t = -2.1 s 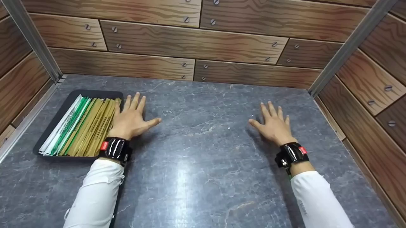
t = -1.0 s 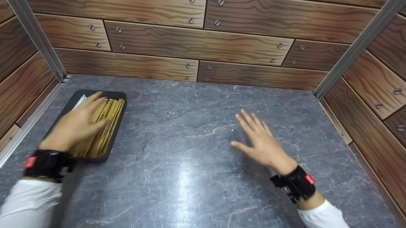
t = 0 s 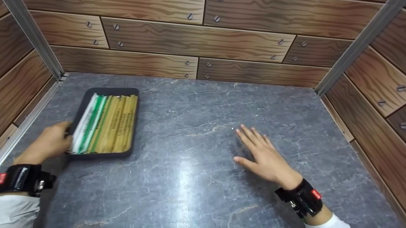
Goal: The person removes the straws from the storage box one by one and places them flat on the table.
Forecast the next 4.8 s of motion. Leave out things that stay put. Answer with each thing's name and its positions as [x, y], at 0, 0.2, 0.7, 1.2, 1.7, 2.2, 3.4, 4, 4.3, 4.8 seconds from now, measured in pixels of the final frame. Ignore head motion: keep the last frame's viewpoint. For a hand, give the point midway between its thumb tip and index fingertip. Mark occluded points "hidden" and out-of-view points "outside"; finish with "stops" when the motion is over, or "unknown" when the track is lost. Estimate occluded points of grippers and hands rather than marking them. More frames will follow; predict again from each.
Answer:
dark gray storage box: [105, 123] [124, 123] [166, 127] [167, 128] [160, 126] stops
tan wrapped straw: hidden hidden hidden hidden hidden hidden hidden [161, 126] [163, 117] [200, 100]
left hand: [83, 131] [104, 131] [144, 133] [147, 132] [149, 126] [149, 127] [149, 127] [146, 127] stops

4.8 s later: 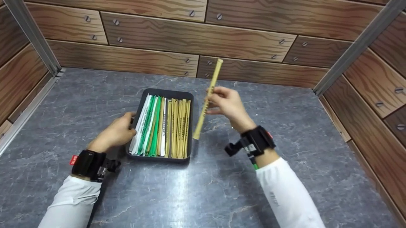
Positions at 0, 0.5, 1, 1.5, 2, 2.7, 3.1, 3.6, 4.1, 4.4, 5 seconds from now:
tan wrapped straw: [208, 99] [212, 127] [203, 130] [201, 131] [198, 129] stops
right hand: [211, 99] [213, 124] [205, 129] [206, 126] [207, 122] [166, 123] [166, 127] [162, 129] stops

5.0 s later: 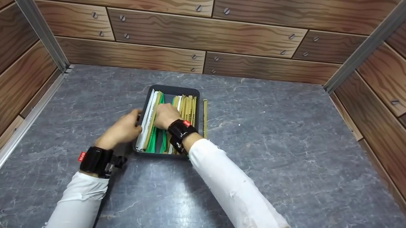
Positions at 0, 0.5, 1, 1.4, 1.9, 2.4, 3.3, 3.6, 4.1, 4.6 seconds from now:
green wrapped straw: [162, 131] [171, 118] [213, 117] [212, 130] [210, 131] [209, 131] [213, 127] stops
white wrapped straw: hidden hidden hidden hidden hidden hidden [174, 132] [174, 131] [171, 119] [187, 97]
right hand: [168, 124] [178, 119] [219, 114] [218, 127] [218, 126] [216, 124] [180, 125] [178, 125] [179, 122] [193, 99]

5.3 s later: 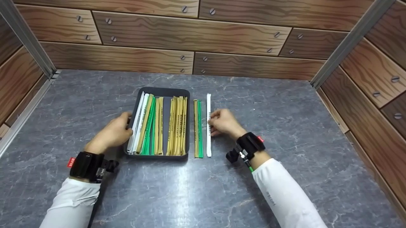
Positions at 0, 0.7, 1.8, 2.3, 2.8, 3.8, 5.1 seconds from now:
tan wrapped straw: hidden hidden hidden hidden [168, 126] [167, 108] [212, 130]
right hand: [215, 123] [215, 124] [195, 107] [177, 120] [173, 126] [175, 112] [217, 127]

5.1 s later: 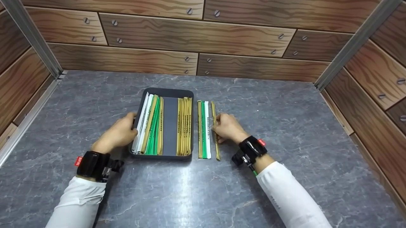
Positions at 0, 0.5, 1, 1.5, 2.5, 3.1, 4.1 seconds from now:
green wrapped straw: hidden hidden hidden hidden hidden [155, 126] [187, 99]
right hand: [220, 128] [220, 126] [218, 126] [218, 117] [165, 126] [162, 129] [193, 100]

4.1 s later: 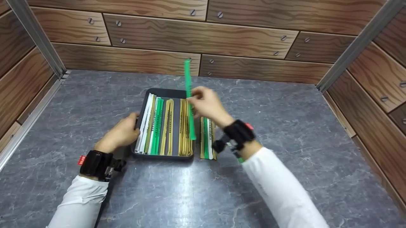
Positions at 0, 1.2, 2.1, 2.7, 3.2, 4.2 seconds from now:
green wrapped straw: [190, 100] [217, 130] stops
right hand: [195, 101] [223, 126] [223, 126] [196, 107] [158, 122] [157, 133]

